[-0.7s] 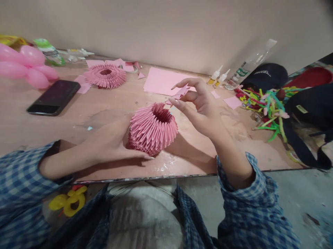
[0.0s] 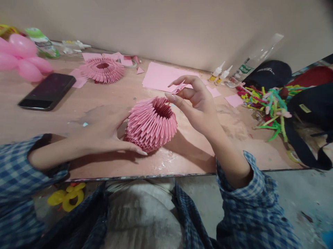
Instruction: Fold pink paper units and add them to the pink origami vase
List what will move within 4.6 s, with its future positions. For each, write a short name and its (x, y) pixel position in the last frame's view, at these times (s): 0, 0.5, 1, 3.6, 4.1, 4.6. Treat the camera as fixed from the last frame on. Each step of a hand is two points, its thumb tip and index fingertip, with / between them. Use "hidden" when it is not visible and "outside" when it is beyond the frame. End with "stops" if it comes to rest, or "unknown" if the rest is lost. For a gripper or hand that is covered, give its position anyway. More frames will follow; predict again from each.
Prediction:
pink origami vase: (151, 125) (151, 124) (152, 123) (136, 133) (138, 133) (140, 133)
bunch of folded pink paper units: (178, 90) (176, 89) (176, 88) (146, 110) (147, 107) (158, 105)
right hand: (167, 94)/(171, 86) (165, 95)/(169, 85) (164, 94)/(168, 84) (146, 120)/(142, 108) (149, 108)/(141, 101) (153, 108)/(146, 104)

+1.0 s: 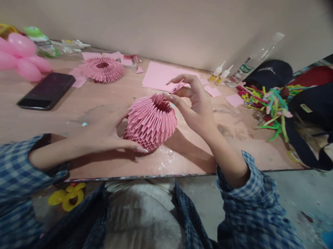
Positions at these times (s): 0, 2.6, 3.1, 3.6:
pink origami vase: (151, 123) (135, 133) (137, 133) (139, 133)
bunch of folded pink paper units: (175, 88) (145, 109) (146, 107) (157, 104)
right hand: (164, 94)/(168, 83) (145, 120)/(141, 107) (149, 108)/(140, 101) (152, 107)/(145, 103)

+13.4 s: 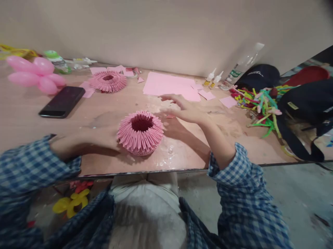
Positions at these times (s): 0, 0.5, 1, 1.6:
folded pink paper unit: (170, 116) (169, 114) (165, 103) (158, 97)
right hand: (160, 112)/(157, 103) (164, 117)/(167, 115) (159, 102)/(166, 105) (159, 98)/(153, 98)

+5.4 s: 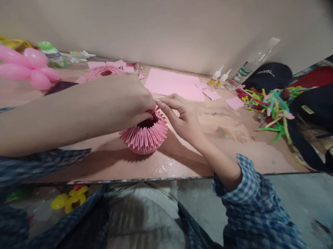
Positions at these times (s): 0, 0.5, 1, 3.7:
folded pink paper unit: (157, 107) (156, 105) (159, 103) (162, 99)
right hand: (158, 105)/(150, 105) (155, 104)/(150, 101) (157, 102)/(157, 100) (160, 95)/(161, 96)

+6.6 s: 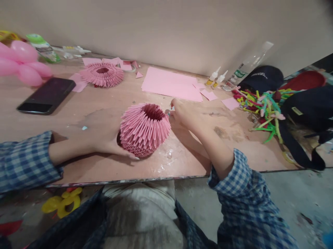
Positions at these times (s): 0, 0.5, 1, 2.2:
folded pink paper unit: hidden (166, 111) (164, 104) (166, 100)

